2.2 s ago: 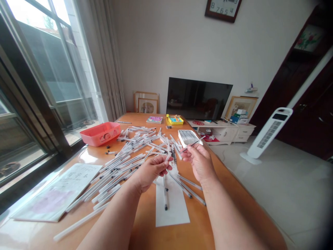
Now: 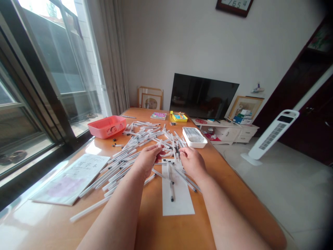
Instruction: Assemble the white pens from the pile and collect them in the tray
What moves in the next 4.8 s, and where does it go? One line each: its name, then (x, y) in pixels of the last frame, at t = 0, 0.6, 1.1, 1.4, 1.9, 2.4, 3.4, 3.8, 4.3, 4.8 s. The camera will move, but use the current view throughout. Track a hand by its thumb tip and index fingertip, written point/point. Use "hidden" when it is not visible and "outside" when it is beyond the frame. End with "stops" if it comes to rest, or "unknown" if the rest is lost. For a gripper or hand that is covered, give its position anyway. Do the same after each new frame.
white pen barrel: (158, 147) (155, 146) (155, 145) (155, 146) (169, 153) (175, 155) (175, 155) (175, 155) (175, 156) (177, 159)
small black pen tip: (180, 150) (169, 152) (173, 152) (176, 151) (180, 151) (181, 151) (179, 152) (179, 152) (180, 153) hidden
left hand: (164, 147)/(165, 149) (160, 145)/(162, 147) (160, 146)/(162, 148) (161, 146)/(164, 149) (174, 152)/(177, 157) (178, 155)/(179, 161) (179, 156)/(180, 163) (180, 157)/(180, 163) (179, 157)/(180, 163) (182, 161)/(181, 166)
right hand: (183, 153)/(179, 152) (172, 155)/(170, 158) (166, 161)/(165, 162) (168, 157)/(166, 157) (183, 152)/(182, 151) (184, 152)/(182, 151) (183, 154)/(180, 152) (183, 154)/(181, 153) (183, 153)/(181, 152) (182, 154)/(186, 161)

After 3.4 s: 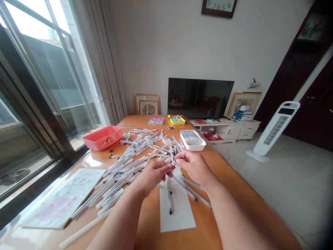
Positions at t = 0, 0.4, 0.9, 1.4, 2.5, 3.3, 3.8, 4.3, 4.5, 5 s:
white pen barrel: (170, 163) (169, 163) (169, 164) (171, 168) (171, 166) (169, 166) (171, 165) (170, 165) (169, 165) (120, 208)
right hand: (178, 161)/(175, 160) (177, 161)/(176, 160) (178, 161)/(176, 159) (177, 161)/(182, 168) (179, 156)/(181, 168) (177, 157)/(186, 167) (179, 154)/(187, 164) (181, 153)/(185, 163) stops

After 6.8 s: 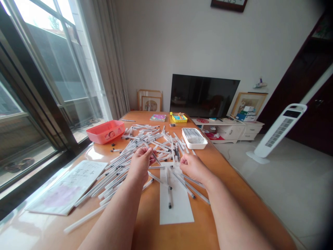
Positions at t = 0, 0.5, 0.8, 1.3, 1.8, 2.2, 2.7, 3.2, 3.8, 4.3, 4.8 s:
white pen barrel: (181, 167) (177, 164) (174, 166) (170, 162) (169, 156) (169, 155) (167, 153) (166, 154) (167, 154) (167, 154) (171, 153)
left hand: (155, 148)/(152, 152) (153, 147)/(149, 151) (153, 147)/(149, 151) (158, 148)/(153, 152) (159, 148)/(156, 151) (161, 148)/(158, 151) (161, 148)/(157, 152) (160, 149)/(156, 152) (161, 148)/(158, 151) stops
right hand: (183, 167)/(182, 167) (174, 164)/(173, 164) (170, 166)/(169, 165) (170, 163)/(169, 163) (172, 156)/(171, 158) (173, 155)/(173, 158) (174, 153)/(173, 156) (174, 152)/(172, 155) (175, 153)/(173, 156) (175, 152)/(173, 155) (178, 150)/(176, 154)

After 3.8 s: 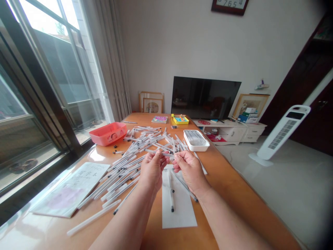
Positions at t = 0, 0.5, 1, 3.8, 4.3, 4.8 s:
white pen barrel: (169, 156) (169, 156) (173, 155) (203, 162) stops
left hand: (163, 151)/(161, 153) (164, 150)/(160, 154) (165, 150)/(160, 154) (151, 149)/(149, 150) (150, 146)/(147, 147) (137, 147)/(134, 146)
right hand: (177, 155)/(175, 158) (178, 155)/(175, 157) (180, 153)/(179, 156) (206, 164)/(206, 165) unknown

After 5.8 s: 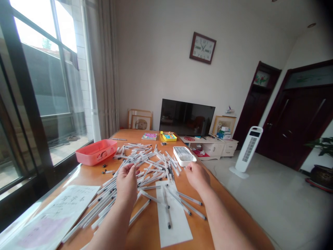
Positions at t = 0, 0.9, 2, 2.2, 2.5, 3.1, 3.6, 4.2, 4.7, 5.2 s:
thin ink refill: hidden hidden hidden hidden (171, 174) (156, 178) (148, 177) (148, 175) (150, 170) (150, 170)
left hand: (137, 165)/(134, 165) (133, 167)/(131, 167) (132, 167)/(129, 166) (132, 166)/(130, 167) (133, 166)/(130, 167) (156, 171)/(155, 176) (148, 168)/(146, 171) (145, 168)/(144, 169) (141, 167)/(139, 167) (144, 167)/(141, 167)
right hand: (189, 168)/(189, 172) (179, 178)/(179, 179) (173, 180)/(174, 178) (172, 180)/(173, 177) (173, 181)/(175, 180) (163, 186)/(163, 186) (167, 173)/(170, 174) (167, 168)/(168, 168) (168, 170)/(170, 169) (165, 172)/(166, 170)

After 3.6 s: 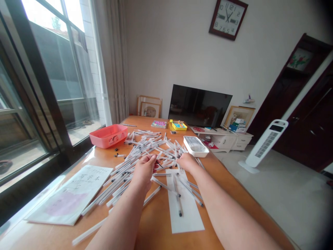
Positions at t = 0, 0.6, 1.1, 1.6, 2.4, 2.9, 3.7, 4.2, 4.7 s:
thin ink refill: (159, 164) (159, 162) (162, 158) (161, 157) (162, 157) hidden hidden hidden hidden
white pen barrel: (177, 160) (179, 158) (179, 159) (175, 159) (170, 159) (168, 160) (158, 163) (157, 166) (158, 167)
left hand: (159, 155)/(157, 158) (157, 155)/(154, 155) (152, 154)/(150, 154) (155, 154)/(152, 154) (160, 155)/(159, 155) (170, 159)/(169, 162) (160, 155)/(157, 155) (159, 156)/(159, 155) (161, 157)/(161, 157)
right hand: (177, 161)/(181, 163) (178, 157)/(179, 157) (180, 159)/(182, 158) (177, 160)/(177, 159) (174, 160)/(174, 159) (173, 159)/(172, 159) (191, 157)/(192, 158) (184, 165)/(181, 163) (178, 166)/(176, 167)

